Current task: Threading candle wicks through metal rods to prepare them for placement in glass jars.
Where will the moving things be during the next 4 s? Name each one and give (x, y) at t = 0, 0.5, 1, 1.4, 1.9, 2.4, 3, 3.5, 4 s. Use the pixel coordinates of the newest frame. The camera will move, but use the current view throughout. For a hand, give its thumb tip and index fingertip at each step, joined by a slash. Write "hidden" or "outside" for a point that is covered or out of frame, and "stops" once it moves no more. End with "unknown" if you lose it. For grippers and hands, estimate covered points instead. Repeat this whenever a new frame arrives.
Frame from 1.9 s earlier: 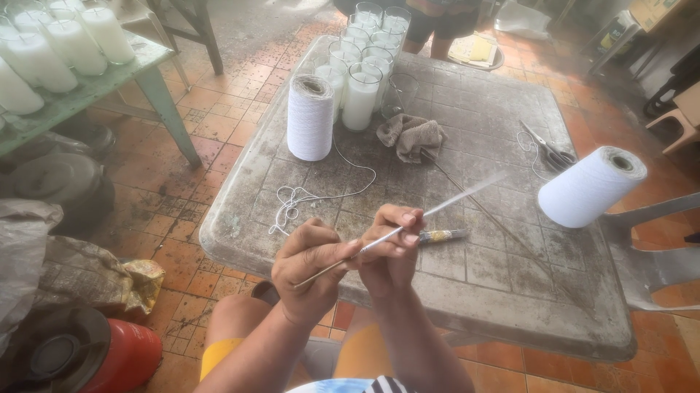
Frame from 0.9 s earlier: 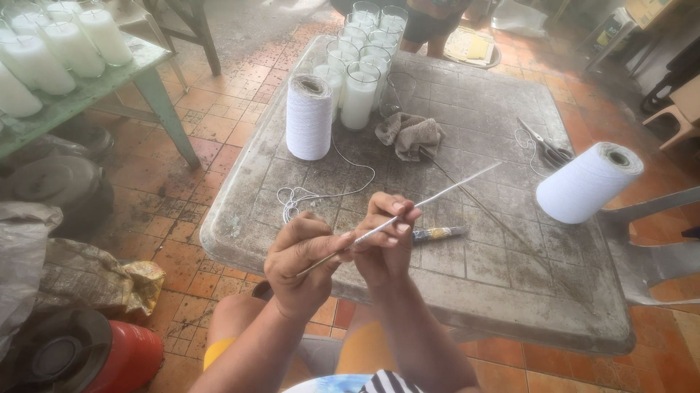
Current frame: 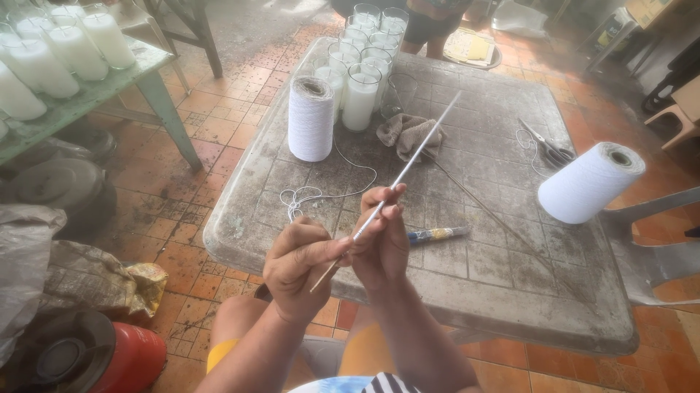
thin rod wrapped in white wick: (389, 192) (406, 214) (386, 207) (377, 247) (393, 238) (403, 236) (408, 237) (418, 238) (415, 243)
left hand: (351, 254)/(354, 245) (319, 245)/(329, 233) (296, 209)/(303, 209) (332, 219)/(335, 224) (326, 218)/(331, 215) (326, 222)/(330, 226) (334, 234)/(336, 238) (345, 231)/(342, 214) (352, 226)/(359, 213)
right hand: (400, 208)/(400, 193) (411, 214)/(406, 214) (351, 244)/(335, 222) (347, 235)/(337, 238) (360, 225)/(358, 224) (367, 221)/(361, 220) (368, 217)/(365, 208) (368, 218)/(358, 214) (360, 225)/(357, 219)

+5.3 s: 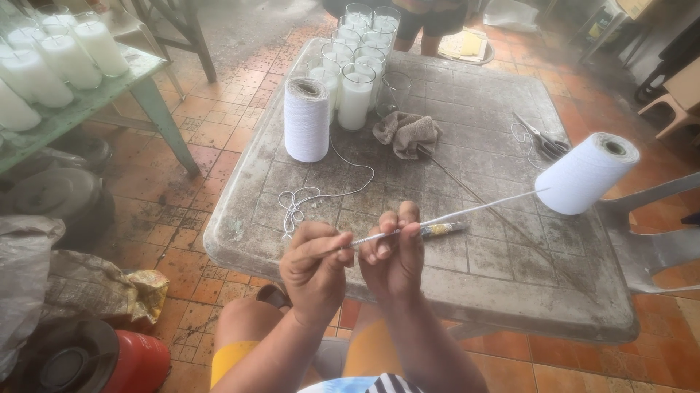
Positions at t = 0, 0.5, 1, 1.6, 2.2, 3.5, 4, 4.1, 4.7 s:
loose white wick string: (299, 201) (298, 201) (300, 201) (298, 211) (296, 215) (297, 220) stops
left hand: (345, 247)/(348, 238) (357, 263)/(356, 250) (362, 270)/(360, 257) (362, 272)/(360, 260) (360, 272)/(357, 260) stops
right hand: (413, 226)/(403, 227) (415, 240)/(405, 236) (417, 244)/(409, 238) (421, 242)/(402, 221) (418, 241)/(401, 238) (416, 233)/(404, 235) (415, 229)/(407, 231) (418, 233)/(402, 233) (413, 235)/(398, 205)

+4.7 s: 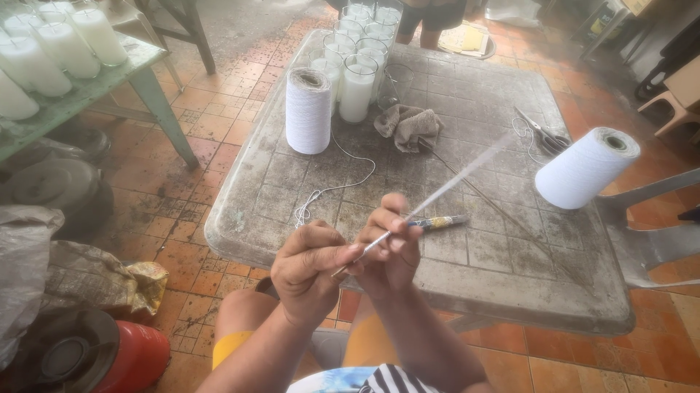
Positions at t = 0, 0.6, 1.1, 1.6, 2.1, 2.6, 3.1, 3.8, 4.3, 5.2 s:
thin rod wrapped in white wick: (419, 210) (421, 203) (421, 201) (420, 200) (411, 206) (414, 204) (419, 203) (411, 212) (423, 234) (420, 276)
loose white wick string: (303, 212) (303, 210) (302, 210) (304, 209) (304, 209) (304, 209) (304, 209) (301, 210) (302, 210) (312, 200)
left hand: (358, 263)/(357, 254) (357, 258)/(355, 251) (350, 257)/(350, 251) (350, 257)/(351, 251) (348, 261)/(351, 249) (345, 263)/(348, 250) (348, 264)/(348, 250) (344, 269)/(344, 256) (341, 267)/(342, 255) (356, 211)/(355, 206)
right hand: (414, 229)/(400, 199) (405, 219)/(409, 207) (408, 217)/(408, 205) (401, 238)/(408, 200) (404, 232)/(404, 199) (399, 232)/(403, 202) (405, 225)/(405, 205) (408, 221)/(395, 223) (419, 227)/(396, 245) (363, 225)/(357, 229)

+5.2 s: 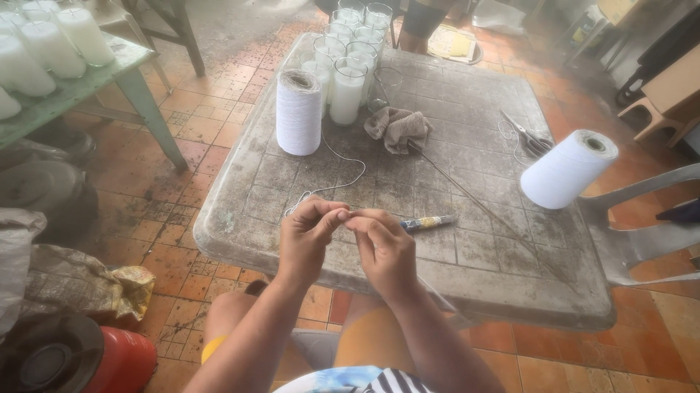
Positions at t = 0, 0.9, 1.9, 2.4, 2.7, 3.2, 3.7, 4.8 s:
thin rod wrapped in white wick: (410, 273) (411, 267) (396, 265) (394, 294) (390, 291) (349, 287) (335, 306) (345, 299)
left hand: (347, 210)/(345, 205) (356, 228)/(358, 224) (361, 232)/(363, 232) (365, 230)/(370, 225) (363, 231)/(364, 226) (360, 233)/(360, 235) (364, 245)/(362, 247) (363, 242)/(362, 242)
right hand: (354, 223)/(347, 227) (372, 216)/(359, 215) (365, 245)/(365, 248) (378, 235)/(374, 238) (371, 232)/(369, 239) (371, 225)/(362, 229) (364, 232)/(358, 237) (363, 232)/(360, 236)

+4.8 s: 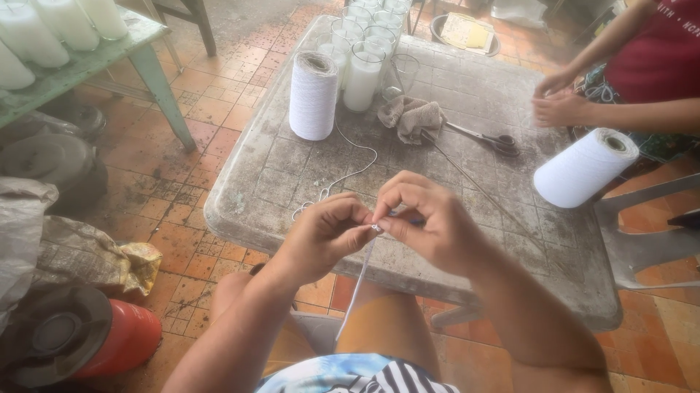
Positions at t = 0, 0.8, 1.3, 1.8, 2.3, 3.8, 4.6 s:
thin rod wrapped in white wick: (358, 284) (368, 287) (380, 280) (401, 262) (402, 275) (511, 276) (493, 268)
knife with blue and yellow handle: (450, 213) (450, 213) (450, 213) (450, 213) (450, 213) (450, 213) (382, 245)
loose white wick string: (325, 193) (319, 199) (341, 197) (330, 218) (327, 228) (342, 203) (342, 195)
left hand: (378, 229)/(376, 229) (371, 222)/(368, 231) (350, 213)/(355, 217) (365, 235)/(369, 230) (366, 241)/(371, 236) (326, 142)/(325, 148) (346, 276)/(353, 253)
right hand: (380, 219)/(377, 222) (375, 240)/(366, 215) (381, 229)/(376, 188) (394, 212)/(388, 196) (405, 208)/(383, 201) (402, 261)/(395, 262) (397, 265)/(395, 268)

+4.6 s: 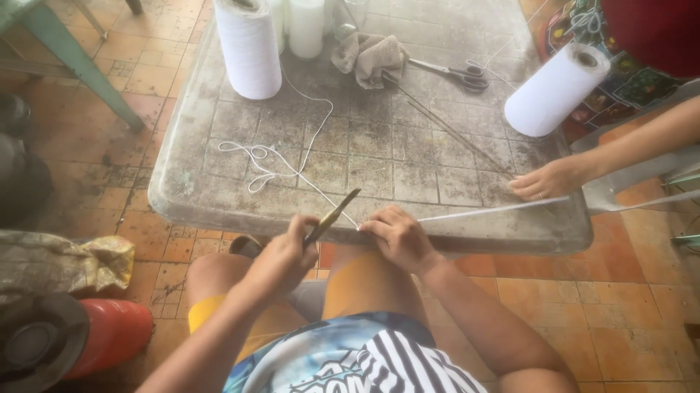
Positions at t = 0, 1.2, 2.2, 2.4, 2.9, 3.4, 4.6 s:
thin rod wrapped in white wick: (465, 214) (453, 194) (455, 195) (462, 201) (452, 188) (435, 165) (434, 32)
knife with blue and yellow handle: (329, 218) (341, 239) (343, 236) (312, 206) (354, 190) (292, 140) (309, 149)
bare thin brown rod: (448, 131) (448, 131) (448, 131) (448, 131) (448, 131) (448, 131) (460, 139)
left hand: (313, 246)/(317, 221) (309, 267)/(337, 232) (318, 265)/(334, 231) (307, 234)/(306, 199) (349, 218)/(347, 215) (298, 163)/(291, 157) (300, 178)/(308, 158)
right hand: (367, 226)/(364, 229) (369, 225)/(364, 232) (372, 230)/(364, 236) (381, 235)/(369, 241) (382, 217)/(367, 222) (366, 221)/(349, 228) (477, 156)/(481, 156)

